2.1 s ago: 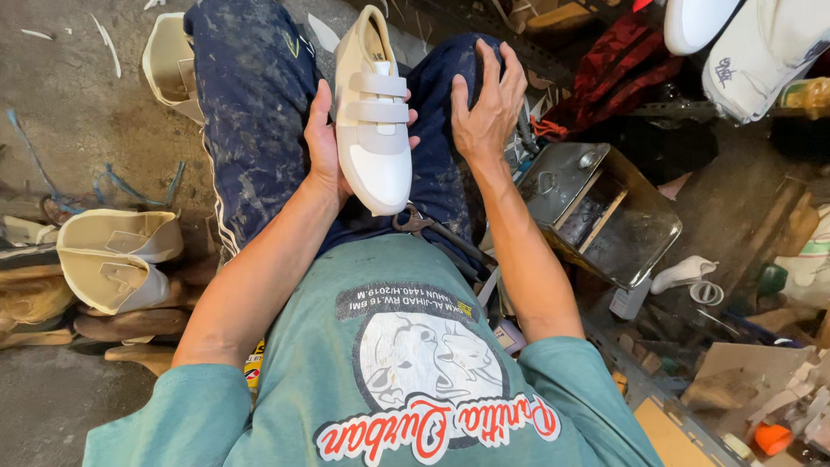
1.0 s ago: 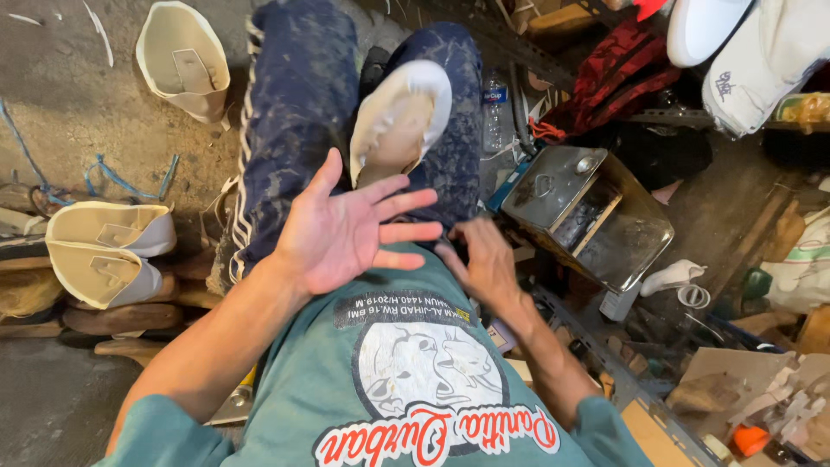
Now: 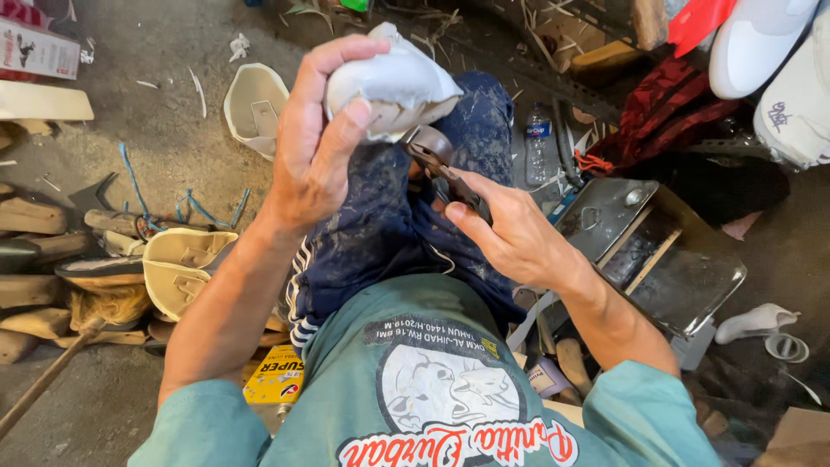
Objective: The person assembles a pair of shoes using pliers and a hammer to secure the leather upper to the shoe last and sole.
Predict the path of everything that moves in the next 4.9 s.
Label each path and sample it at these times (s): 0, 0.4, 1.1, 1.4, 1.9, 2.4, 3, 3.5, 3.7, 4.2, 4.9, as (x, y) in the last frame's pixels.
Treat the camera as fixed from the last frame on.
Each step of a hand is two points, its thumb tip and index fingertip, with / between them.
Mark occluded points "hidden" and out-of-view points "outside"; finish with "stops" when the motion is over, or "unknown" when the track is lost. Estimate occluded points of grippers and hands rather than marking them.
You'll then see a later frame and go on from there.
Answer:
white velcro-strap shoe on a last: (393, 91) (415, 103) (434, 118) (444, 127) (439, 136) (439, 134) (429, 140) (398, 177) (397, 170) (398, 172) (389, 172)
metal lasting pliers: (447, 179) (450, 179) (478, 192) (490, 207) (479, 233) (455, 210) (459, 263) (459, 263) hidden hidden hidden
rusty cobbler's hammer: hidden hidden hidden hidden hidden hidden hidden hidden (604, 63) (517, 182) (489, 188)
left hand: (361, 113)/(372, 53) (383, 132)/(416, 91) (409, 161)/(436, 114) (431, 181)/(453, 131) (439, 198)/(457, 156) (422, 179)/(435, 135) (440, 191)/(406, 117) (402, 188)/(369, 110) (408, 194)/(380, 116) (410, 196)/(381, 115) (403, 194)/(380, 116)
right hand: (454, 215)/(438, 177) (462, 219)/(433, 200) (494, 229)/(481, 194) (516, 239)/(508, 205) (514, 252)/(499, 225) (467, 224)/(468, 206) (492, 281)/(489, 240) outside (580, 97)/(577, 77) (476, 200)/(476, 174) (459, 205)/(467, 175)

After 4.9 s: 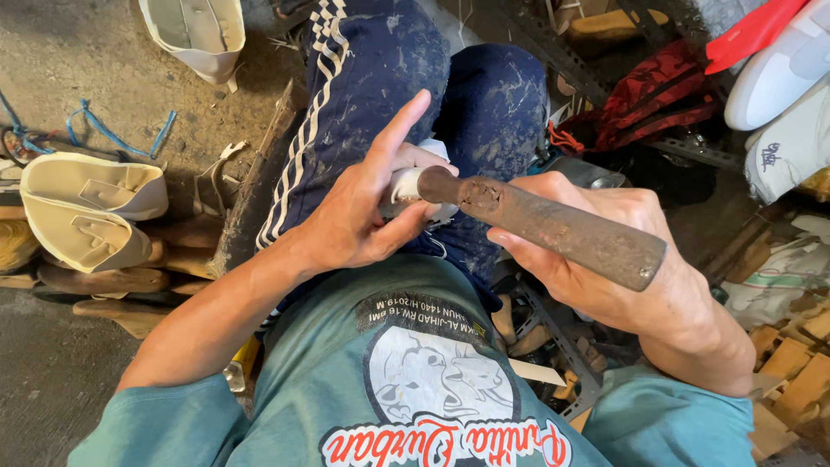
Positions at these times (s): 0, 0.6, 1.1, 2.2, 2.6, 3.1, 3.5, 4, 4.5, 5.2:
white velcro-strap shoe on a last: (418, 184) (405, 179) (400, 185) (403, 190) (400, 199) (396, 185) (398, 190) (403, 193) (394, 180) (421, 149)
rusty cobbler's hammer: (538, 227) (542, 208) (544, 232) (519, 182) (527, 186) (495, 246) (507, 250) (520, 219) (493, 228) (474, 175)
left hand: (431, 213)/(416, 108) (415, 202)/(396, 102) (397, 216)/(379, 112) (389, 236)/(370, 133) (391, 235)/(373, 133) (375, 225)/(355, 125) (373, 219)/(351, 116) (382, 206)/(351, 104) (380, 191)/(356, 97) (433, 144)/(430, 92)
right hand: (500, 240)/(511, 203) (503, 235)/(503, 206) (514, 251)/(510, 233) (475, 227)/(474, 229) (475, 217)/(468, 187) (464, 256)/(457, 240) (478, 262)/(480, 250) (485, 235)/(479, 212) (464, 236)/(463, 215) (457, 188)/(465, 162)

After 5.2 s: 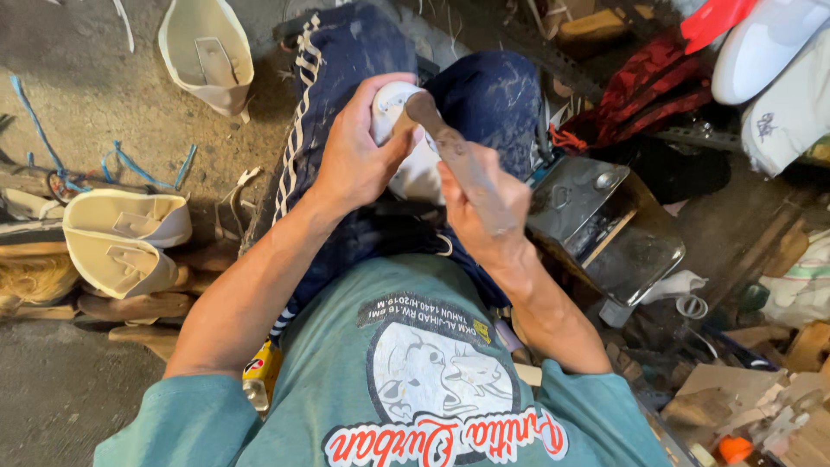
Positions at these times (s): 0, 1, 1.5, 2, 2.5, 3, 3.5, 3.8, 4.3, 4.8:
white velcro-strap shoe on a last: (409, 143) (417, 166) (453, 237) (461, 179) (484, 178) (503, 180) (494, 167) (502, 167) (502, 176) (480, 177)
metal lasting pliers: (409, 230) (409, 230) (483, 247) (573, 267) (580, 237) (535, 230) (571, 207) (667, 226) (522, 219) (552, 200)
left hand: (418, 136)/(412, 89) (425, 159)/(417, 110) (464, 302)/(481, 262) (492, 157)/(499, 105) (491, 159)/(515, 124) (511, 205)/(540, 163) (502, 194)/(529, 150) (512, 175)/(515, 147) (511, 198)/(525, 165) (503, 208)/(520, 166)

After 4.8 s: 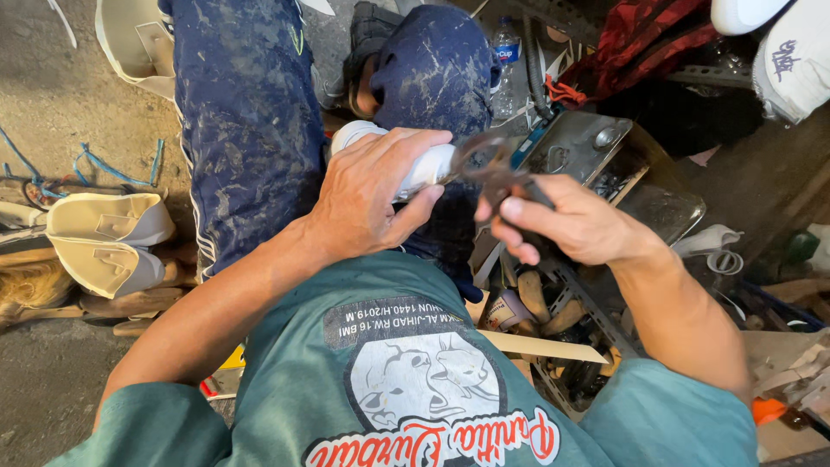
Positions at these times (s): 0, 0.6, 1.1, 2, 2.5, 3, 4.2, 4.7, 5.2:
white velcro-strap shoe on a last: (399, 161) (399, 152) (402, 165) (412, 146) (412, 156) (418, 151) (404, 163) (405, 142) (383, 123)
metal lasting pliers: (499, 178) (482, 215) (454, 151) (484, 198) (498, 200) (500, 202) (471, 99) (468, 213) (461, 206)
left hand: (434, 194)/(445, 143) (393, 148)/(420, 112) (436, 112)/(452, 85) (423, 157)/(444, 115) (435, 200)/(467, 138) (427, 158)/(442, 124) (427, 133)/(458, 84) (419, 173)/(444, 110) (361, 123)/(360, 60)
right hand: (508, 214)/(485, 223) (473, 238)/(457, 225) (474, 123)/(467, 102) (488, 223)/(476, 215) (506, 227)/(507, 242) (504, 231)/(488, 228) (481, 107)/(488, 86) (478, 239)/(467, 228) (467, 236)/(459, 225)

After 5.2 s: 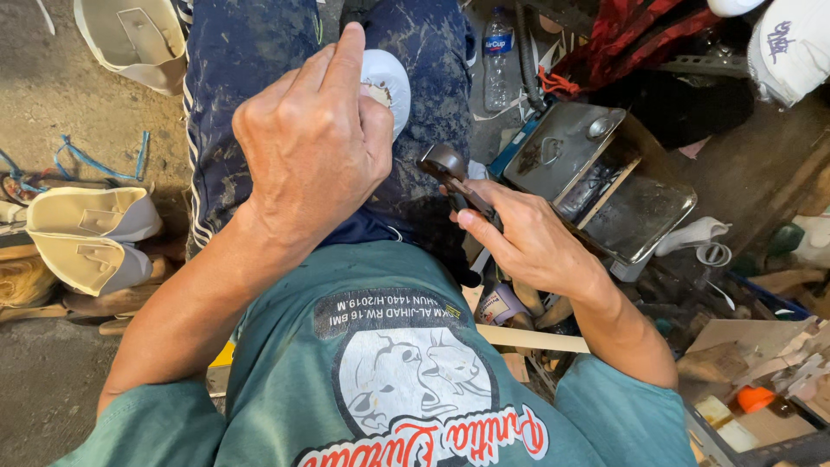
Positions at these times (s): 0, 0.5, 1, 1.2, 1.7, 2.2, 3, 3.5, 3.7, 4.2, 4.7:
white velcro-strap shoe on a last: (379, 101) (390, 126) (390, 132) (385, 126) (381, 129) (389, 142) (384, 125) (383, 110) (383, 118) (388, 136) (379, 125)
metal lasting pliers: (460, 185) (448, 175) (476, 184) (465, 179) (511, 236) (478, 205) (486, 175) (490, 242) (473, 213) (469, 201) (459, 182)
left hand: (356, 101)/(355, 33) (384, 179)/(419, 96) (412, 174)/(424, 104) (408, 166)/(410, 83) (407, 163)/(410, 86) (426, 175)/(451, 123) (438, 141)/(444, 106) (406, 134)/(400, 66) (399, 138)/(405, 91) (404, 188)/(434, 119) (399, 168)/(424, 103)
right hand: (464, 221)/(456, 210) (462, 212)/(442, 209) (484, 216)/(489, 222) (464, 205)/(467, 205) (508, 227)/(474, 226) (492, 234)/(488, 185) (506, 211)/(504, 180) (475, 253)/(459, 234) (458, 252)/(450, 235) (477, 238)/(475, 239) (462, 212)/(447, 203)

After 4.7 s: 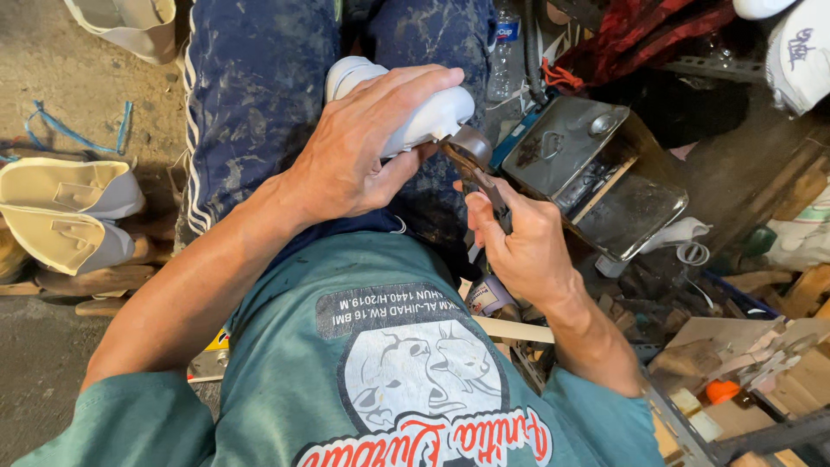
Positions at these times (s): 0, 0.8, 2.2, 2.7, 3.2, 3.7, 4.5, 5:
white velcro-strap shoe on a last: (402, 109) (365, 155) (405, 106) (414, 112) (410, 107) (413, 109) (414, 97) (411, 100)
metal lasting pliers: (477, 174) (429, 275) (494, 179) (516, 169) (493, 192) (497, 165) (454, 218) (497, 173)
left hand: (418, 156)/(454, 89) (385, 235)/(362, 201) (468, 130)/(485, 90) (467, 138)/(488, 95) (469, 144)/(483, 104) (451, 136)/(468, 95) (442, 126)/(470, 84) (446, 138)/(473, 96)
right hand: (480, 205)/(463, 195) (442, 269)/(440, 247) (520, 216)/(522, 185) (540, 204)/(541, 182) (512, 217)/(513, 193) (513, 198)/(510, 193) (457, 235)/(465, 225) (512, 208)/(522, 222)

